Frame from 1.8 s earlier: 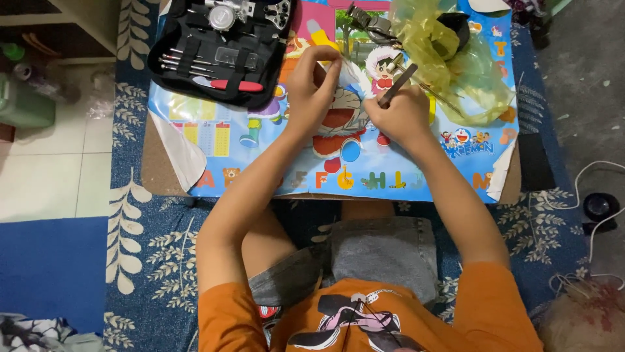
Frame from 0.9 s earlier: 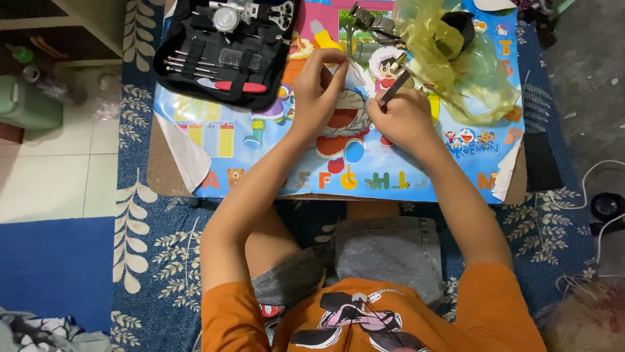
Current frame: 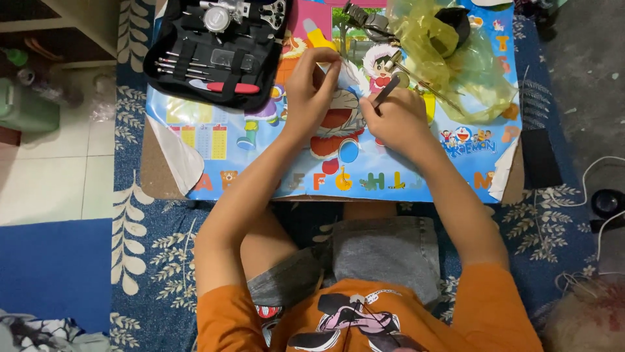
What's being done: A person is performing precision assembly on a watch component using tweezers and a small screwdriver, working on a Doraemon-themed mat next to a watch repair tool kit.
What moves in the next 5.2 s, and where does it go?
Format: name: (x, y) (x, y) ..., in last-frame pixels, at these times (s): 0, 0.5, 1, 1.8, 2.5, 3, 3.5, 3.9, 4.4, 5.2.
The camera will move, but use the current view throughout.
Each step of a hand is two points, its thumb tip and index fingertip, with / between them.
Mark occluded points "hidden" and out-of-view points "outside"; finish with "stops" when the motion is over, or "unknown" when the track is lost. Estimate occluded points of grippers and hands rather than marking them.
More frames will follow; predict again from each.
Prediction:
metal tweezers: (384, 94) (391, 101) (422, 105) (409, 100) (422, 96) (392, 99) (399, 84) (395, 87) (389, 90) (402, 94)
left hand: (337, 67)/(338, 59) (344, 75)/(346, 68) (350, 82)/(351, 73) (358, 88)/(359, 69) (353, 83)/(351, 62) stops
right hand: (366, 100)/(374, 116) (372, 82)/(382, 95) (382, 83)/(393, 104) (373, 84)/(390, 107) (394, 79)/(391, 104) (376, 90)/(383, 110) (379, 99)/(391, 121) (376, 102)/(389, 117) (370, 107)/(387, 124) (370, 86)/(376, 101)

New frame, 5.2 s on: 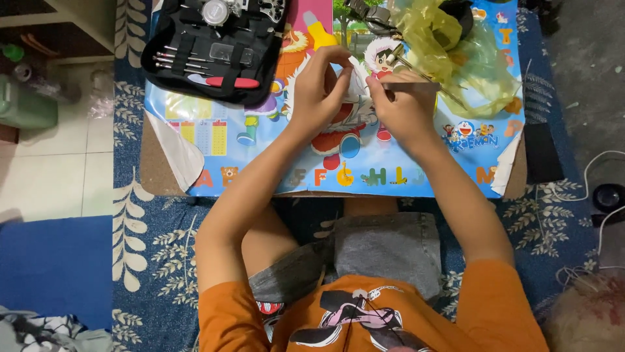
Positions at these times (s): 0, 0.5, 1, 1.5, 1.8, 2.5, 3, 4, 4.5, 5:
metal tweezers: (402, 87) (418, 98) (407, 101) (426, 100) (387, 103) (380, 96) (371, 99) (376, 95) (376, 94) (385, 93)
left hand: (349, 74)/(349, 56) (352, 78)/(352, 60) (353, 78)/(353, 62) (347, 69)/(346, 60) (347, 70)/(346, 60) (337, 59)/(333, 51) stops
right hand: (371, 79)/(376, 94) (371, 80)/(379, 92) (362, 86)/(369, 97) (387, 91)/(394, 116) (364, 103)/(369, 117) (359, 101)/(370, 115) (356, 111)/(367, 115) (359, 115)/(369, 121) (362, 114)/(370, 121) (359, 110)/(369, 118)

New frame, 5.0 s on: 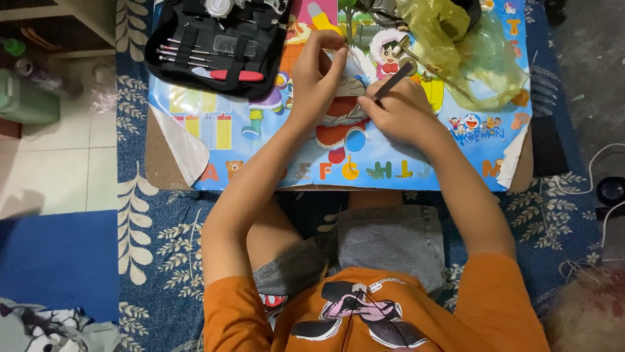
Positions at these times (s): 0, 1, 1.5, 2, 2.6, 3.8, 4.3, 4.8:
metal tweezers: (390, 84) (436, 68) (435, 73) (392, 87) (381, 90) (390, 76) (420, 83) (423, 90)
left hand: (344, 53)/(341, 43) (364, 77)/(364, 69) (363, 73)/(363, 64) (345, 54)/(341, 48) (345, 58)/(343, 52) (343, 58)/(342, 50) (348, 61)/(347, 55) (361, 73)/(362, 65)
right hand: (363, 102)/(373, 110) (385, 75)/(390, 95) (387, 72)/(392, 95) (362, 101)/(375, 111) (351, 102)/(363, 111) (363, 90)/(368, 108) (372, 77)/(382, 95) (377, 69)/(386, 87)

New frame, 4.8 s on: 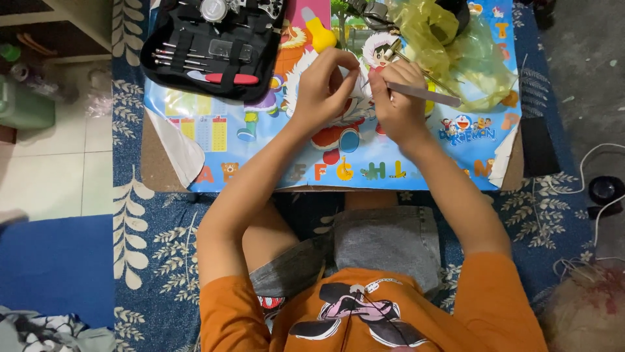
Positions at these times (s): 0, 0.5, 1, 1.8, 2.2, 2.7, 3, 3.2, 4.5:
metal tweezers: (415, 92) (412, 97) (403, 100) (426, 83) (408, 66) (379, 99) (411, 59) (399, 68) (381, 100)
left hand: (355, 76)/(356, 68) (354, 75)/(353, 68) (355, 75)/(356, 65) (351, 71)/(352, 62) (344, 66)/(347, 53) (337, 61)/(339, 49) stops
right hand: (370, 72)/(379, 90) (371, 71)/(379, 89) (359, 79)/(371, 93) (382, 68)/(384, 93) (368, 76)/(376, 103) (353, 88)/(356, 109) (371, 85)/(383, 105) (371, 97)/(373, 111) (353, 112)/(364, 129)

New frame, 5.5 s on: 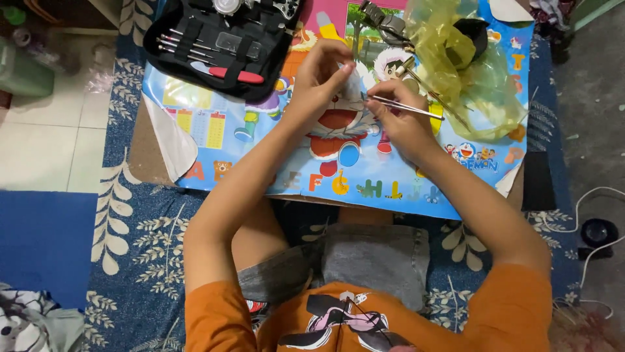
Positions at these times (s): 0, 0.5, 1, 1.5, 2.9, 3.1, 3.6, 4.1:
metal tweezers: (402, 106) (385, 137) (383, 135) (392, 127) (432, 89) (431, 91) (418, 96) (414, 103)
left hand: (351, 70)/(349, 55) (346, 67)/(343, 55) (345, 65)/(343, 54) (343, 63)/(342, 52) (361, 86)/(361, 73) (363, 91)/(365, 85) (364, 88)/(371, 86) (356, 79)/(356, 69)
right hand: (367, 107)/(369, 96) (365, 143)/(361, 134) (366, 141)/(363, 136) (369, 136)/(364, 133) (407, 92)/(404, 84) (406, 93)/(403, 86) (389, 93)/(383, 92) (382, 106)/(379, 101)

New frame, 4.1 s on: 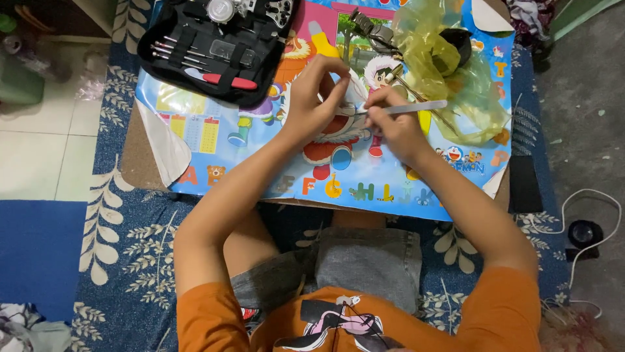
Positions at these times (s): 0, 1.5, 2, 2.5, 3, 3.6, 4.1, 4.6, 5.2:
metal tweezers: (402, 109) (381, 125) (375, 125) (378, 130) (375, 132) (377, 134) (372, 135) (373, 133) (417, 114)
right hand: (371, 112)/(368, 107) (357, 122)/(357, 119) (356, 126)/(358, 116) (356, 127)/(355, 122) (354, 128)/(351, 121) (355, 129)/(351, 123) (351, 132)/(350, 122) (353, 131)/(351, 115) (385, 110)/(400, 79)

